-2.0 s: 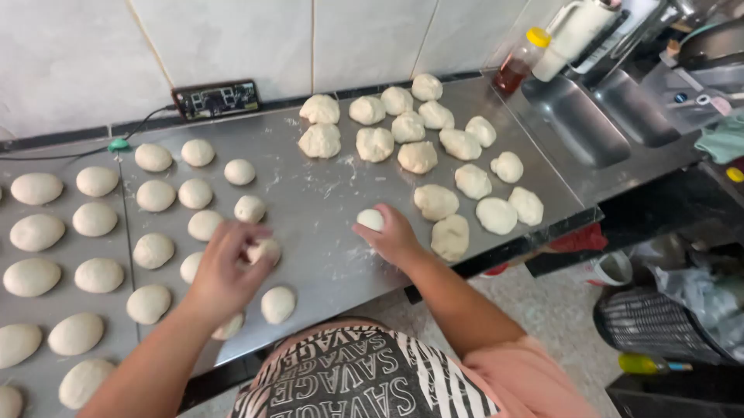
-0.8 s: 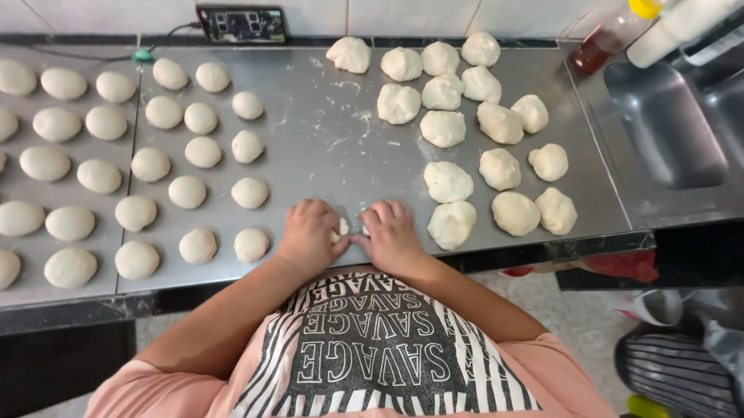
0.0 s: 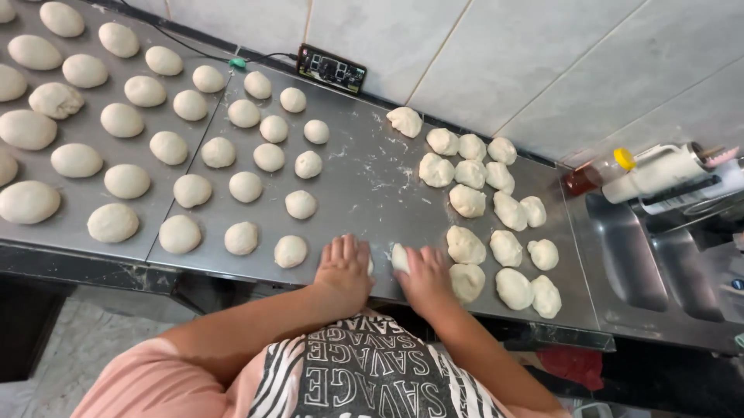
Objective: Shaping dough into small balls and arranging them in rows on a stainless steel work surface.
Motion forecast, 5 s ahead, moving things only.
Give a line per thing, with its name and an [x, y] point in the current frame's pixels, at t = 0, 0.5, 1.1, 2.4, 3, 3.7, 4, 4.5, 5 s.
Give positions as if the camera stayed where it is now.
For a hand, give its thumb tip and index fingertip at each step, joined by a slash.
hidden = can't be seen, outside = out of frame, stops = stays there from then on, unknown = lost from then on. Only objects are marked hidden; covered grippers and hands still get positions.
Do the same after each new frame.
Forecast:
small dough ball: [401, 258] [389, 273] hidden [390, 261] [389, 249] [393, 254] [395, 252] [398, 248] [387, 256]
dough piece: [367, 266] [363, 278] [359, 244] hidden [370, 260] [358, 270] [357, 265] [356, 256] [353, 276]
left hand: [372, 280]/[362, 244] [368, 298]/[370, 257] [355, 265]/[367, 252] [356, 266]/[366, 245] [362, 284]/[370, 250] [348, 281]/[353, 266] [379, 221]/[369, 200] [355, 267]/[353, 247] [345, 285]/[356, 262]
right hand: [397, 274]/[406, 249] [394, 294]/[387, 255] [386, 287]/[382, 255] [391, 279]/[390, 252] [390, 267]/[384, 235] [402, 282]/[395, 244] [388, 210]/[398, 186] [395, 263]/[403, 232] [397, 272]/[383, 248]

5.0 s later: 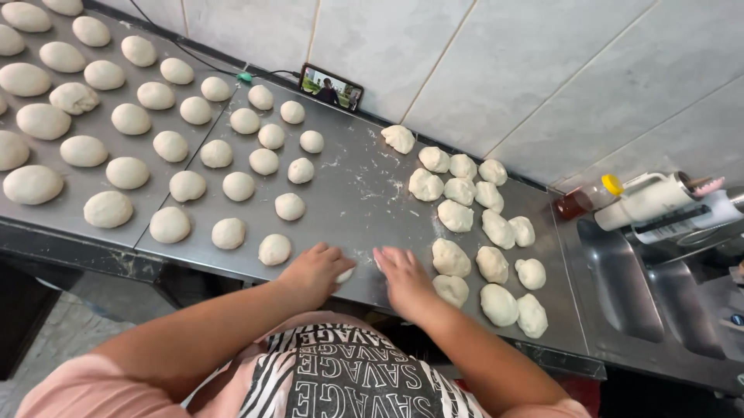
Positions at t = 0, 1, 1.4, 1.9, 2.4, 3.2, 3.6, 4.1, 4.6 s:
small dough ball: [379, 261] [395, 218] [398, 258] hidden hidden [385, 241] [371, 228] [353, 210] [323, 220]
left hand: [336, 288]/[348, 266] [371, 228]/[366, 205] [336, 275]/[342, 252] [351, 260]/[365, 245] [377, 240]/[372, 216] [340, 276]/[343, 259] [369, 272]/[370, 241] [320, 271]/[336, 263] [318, 290]/[328, 270]
right hand: [389, 278]/[376, 253] [386, 218]/[398, 193] [402, 275]/[400, 242] [377, 247]/[366, 225] [374, 214]/[373, 200] [382, 267]/[371, 238] [369, 232]/[367, 214] [346, 226]/[349, 197] [317, 228]/[321, 205]

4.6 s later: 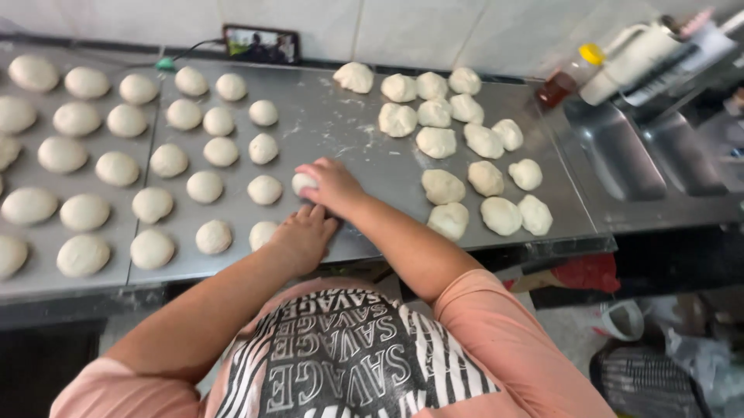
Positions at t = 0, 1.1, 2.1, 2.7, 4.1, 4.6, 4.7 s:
dough piece: [443, 186] [462, 186] hidden [423, 209] hidden hidden hidden
dough piece: [448, 221] [505, 234] [572, 214] [580, 209] [557, 183] stops
left hand: [324, 253]/[326, 230] [459, 204]/[437, 170] [435, 217]/[409, 214] [415, 222]/[400, 213] [420, 170]/[388, 159] [417, 162]/[381, 154] [413, 164]/[390, 162]
right hand: [301, 193]/[296, 169] [453, 258]/[456, 227] [562, 208]/[576, 215] [565, 215]/[566, 204] [550, 172]/[548, 172] [546, 161]/[559, 156] [542, 168]/[540, 168]

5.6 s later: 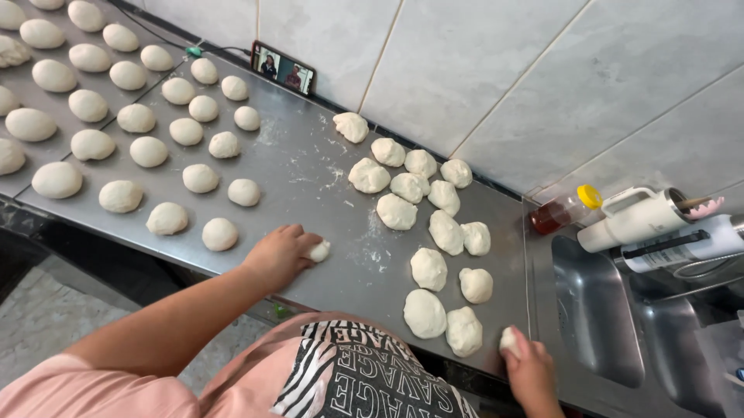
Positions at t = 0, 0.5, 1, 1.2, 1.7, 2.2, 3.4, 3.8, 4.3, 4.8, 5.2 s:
dough piece: [317, 250] [317, 251] [317, 253] [317, 254] hidden hidden hidden [310, 264] [325, 275] [348, 240] [334, 249]
dough piece: [509, 341] [509, 339] [509, 344] [509, 346] [510, 320] [514, 295] [516, 288] [522, 329] [514, 329] [501, 287] [524, 309]
left hand: [312, 262]/[319, 241] [332, 252]/[348, 240] [357, 238]/[354, 215] [298, 267]/[326, 245] [340, 245]/[349, 235] [369, 234]/[362, 204] [361, 232]/[352, 204] [317, 281]/[312, 257] [311, 291]/[329, 263] [363, 263]/[358, 227] [347, 265]/[338, 222]
right hand: [507, 353]/[512, 329] [504, 350]/[509, 327] [491, 299]/[502, 286] [511, 361]/[509, 330] [500, 323]/[507, 311] [498, 290]/[514, 278] [497, 281]/[522, 267] [509, 334]/[532, 325] [506, 342]/[522, 320] [486, 283]/[496, 271] [507, 307]/[534, 295]

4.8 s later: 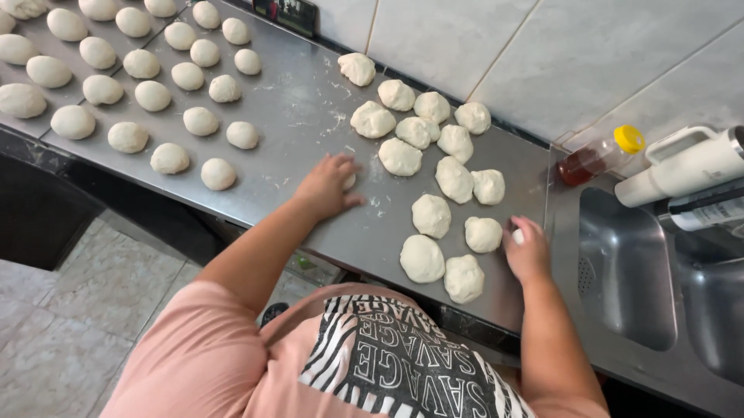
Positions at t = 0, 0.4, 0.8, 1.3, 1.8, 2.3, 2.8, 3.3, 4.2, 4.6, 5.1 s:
dough piece: [348, 180] [332, 189] [326, 209] hidden hidden hidden hidden [262, 100] stops
dough piece: [517, 236] [542, 261] [531, 273] [351, 109] [291, 80] [282, 70] stops
dough piece: [357, 69] [357, 69] [357, 69] [357, 69] [357, 69] [362, 74] [332, 89] [313, 194] [333, 171] [321, 218] [317, 214]
dough piece: [372, 120] [372, 120] [372, 120] [372, 120] [372, 120] [357, 118] [487, 198] [522, 269] [511, 241] [518, 288] [507, 271]
left hand: [365, 205]/[360, 168] [348, 207]/[339, 162] [331, 218]/[344, 211] [287, 115]/[295, 107] [279, 132]/[286, 114] [369, 63]/[350, 55] [335, 103]/[329, 89] [329, 189]/[301, 198] [350, 152]/[339, 137] [320, 229]/[337, 207] [347, 204]/[359, 190]
right hand: [501, 233]/[514, 220] [524, 258]/[556, 247] [523, 279]/[534, 265] [342, 124]/[360, 102] [280, 88]/[289, 69] [346, 125]/[378, 106] [482, 195]/[505, 194] [529, 262]/[536, 289] [512, 222]/[519, 218] [510, 292]/[523, 279] [506, 282]/[510, 257]

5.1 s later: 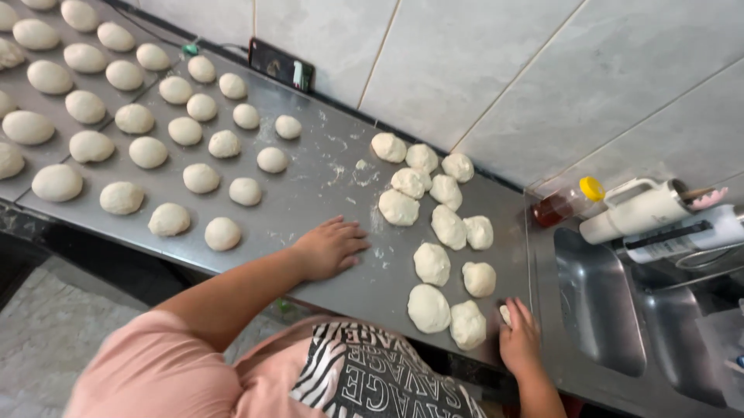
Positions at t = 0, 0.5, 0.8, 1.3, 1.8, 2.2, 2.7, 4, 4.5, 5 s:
dough piece: [331, 272] [328, 268] [326, 265] [341, 253] [355, 243] [318, 265] [332, 269] [316, 279] hidden hidden
dough piece: [507, 315] [512, 329] [516, 338] [509, 304] [525, 291] [524, 335] [513, 323] [520, 330] [510, 315] [521, 283]
left hand: [360, 260]/[369, 244] [369, 230]/[359, 196] [322, 273]/[338, 261] [358, 261]/[365, 233] [364, 237]/[366, 212] [327, 279]/[315, 263] [326, 281]/[347, 265] [321, 288]/[329, 277] [350, 277]/[353, 254] [364, 236]/[360, 207]
right hand: [506, 326]/[508, 301] [504, 272]/[516, 267] [508, 347]/[518, 328] [504, 305]/[506, 288] [507, 282]/[529, 275] [513, 339]/[533, 337] [513, 337]/[515, 311] [513, 338]/[524, 319] [500, 314]/[505, 299] [509, 273]/[517, 268]

